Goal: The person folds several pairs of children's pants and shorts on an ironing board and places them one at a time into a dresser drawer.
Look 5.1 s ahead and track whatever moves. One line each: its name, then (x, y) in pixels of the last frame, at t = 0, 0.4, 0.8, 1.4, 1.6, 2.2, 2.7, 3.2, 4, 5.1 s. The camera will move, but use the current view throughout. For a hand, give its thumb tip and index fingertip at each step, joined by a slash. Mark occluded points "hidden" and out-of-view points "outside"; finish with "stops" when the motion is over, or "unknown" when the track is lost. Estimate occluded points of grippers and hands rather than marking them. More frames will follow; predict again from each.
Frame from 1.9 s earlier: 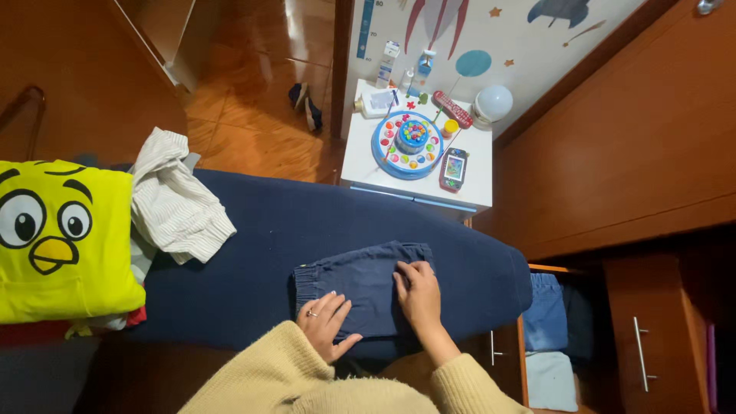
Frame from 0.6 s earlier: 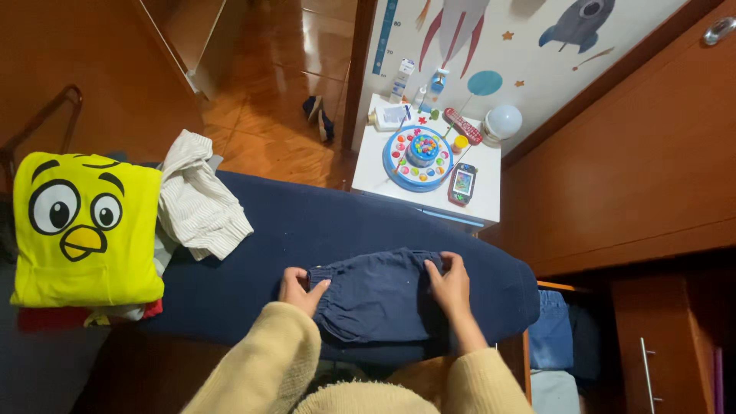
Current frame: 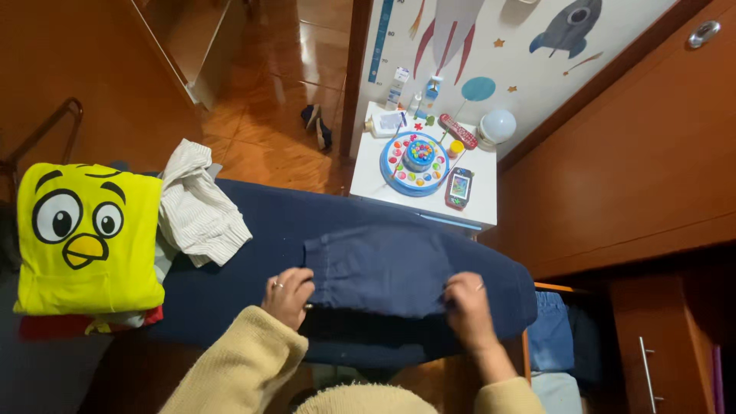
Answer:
navy blue shorts: (377, 271) (372, 290) (371, 290) (376, 293) (378, 287) (376, 283) (372, 281) (370, 286) (352, 288) (373, 270)
left hand: (301, 299)/(311, 290) (311, 306)/(312, 287) (361, 300)/(338, 258) (326, 277)/(316, 263) (325, 284)/(321, 265) (323, 315)/(330, 308) (429, 325)/(424, 312) (442, 319)/(433, 323) (358, 275)/(353, 290) (334, 245)/(357, 258)
right hand: (453, 296)/(450, 300) (442, 310)/(431, 300) (398, 289)/(406, 262) (415, 260)/(420, 247) (432, 273)/(431, 251) (446, 320)/(437, 306) (445, 274)/(441, 275) (430, 259)/(437, 267) (385, 284)/(367, 274) (385, 309)/(354, 290)

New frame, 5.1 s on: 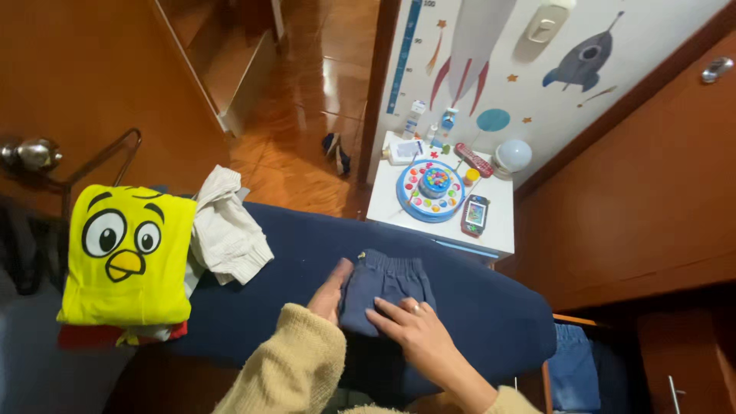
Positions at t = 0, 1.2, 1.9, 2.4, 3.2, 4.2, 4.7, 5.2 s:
navy blue shorts: (386, 292) (386, 318) (492, 319) (512, 316) stops
white striped shorts: (229, 230) (229, 230) (229, 230) (228, 226) (334, 313) (375, 326) (364, 289) (359, 286)
left hand: (349, 267)/(371, 281) (374, 307)/(347, 292) (464, 304)/(453, 280) (272, 271)/(240, 250) (339, 302)/(329, 286) (318, 262)/(316, 258) (329, 362)/(326, 314) (292, 343)/(292, 336)
right hand: (397, 333)/(368, 312) (413, 311)/(435, 295) (541, 316)/(544, 302) (490, 316)/(490, 311) (374, 310)/(369, 299) (433, 290)/(434, 267) (380, 363)/(390, 322) (426, 349)/(426, 330)

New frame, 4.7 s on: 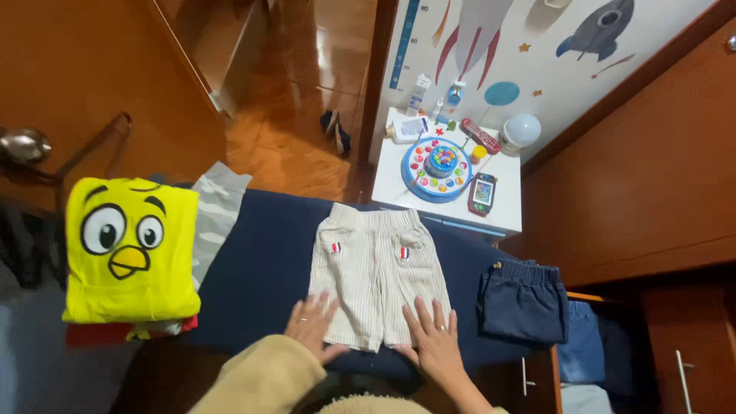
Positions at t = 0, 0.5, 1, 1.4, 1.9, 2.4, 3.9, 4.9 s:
white striped shorts: (377, 274) (372, 271) (368, 269) (366, 271) (367, 270) (380, 275) (410, 290) (408, 293)
left hand: (345, 347)/(339, 300) (307, 331)/(307, 323) (383, 333)/(389, 342) (403, 318)/(406, 307) (419, 371)/(405, 333) (305, 314)/(293, 313) (396, 219)/(385, 220) (399, 226)/(392, 211)
right hand: (396, 346)/(405, 307) (443, 333)/(443, 314) (457, 336)/(451, 317) (436, 331)/(422, 303) (420, 283)/(436, 257) (341, 343)/(332, 319) (413, 322)/(422, 315) (440, 338)/(456, 330)

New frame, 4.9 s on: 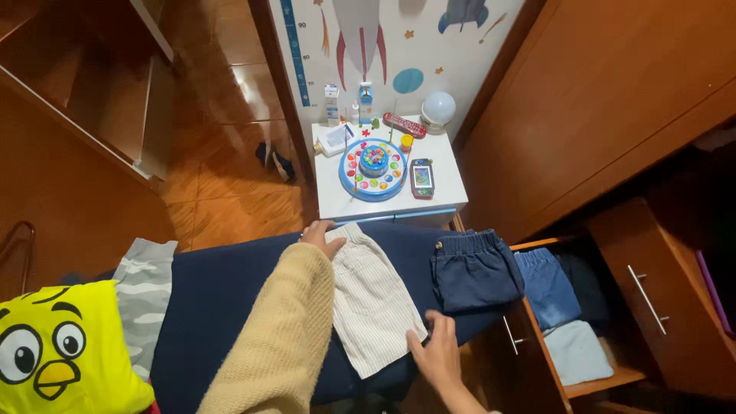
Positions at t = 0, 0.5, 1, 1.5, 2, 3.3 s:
white striped shorts: (371, 301) (362, 276) (335, 322) (331, 318) (331, 318) (307, 324)
left hand: (343, 240)/(334, 227) (281, 260)/(289, 245) (262, 356)/(268, 351) (346, 344)/(323, 313) (351, 347)/(300, 320) (331, 290)/(326, 279)
right hand: (412, 334)/(426, 321) (426, 287)/(421, 280) (408, 329)/(408, 336) (330, 305)/(327, 277) (377, 282)/(390, 259) (336, 349)/(334, 330)

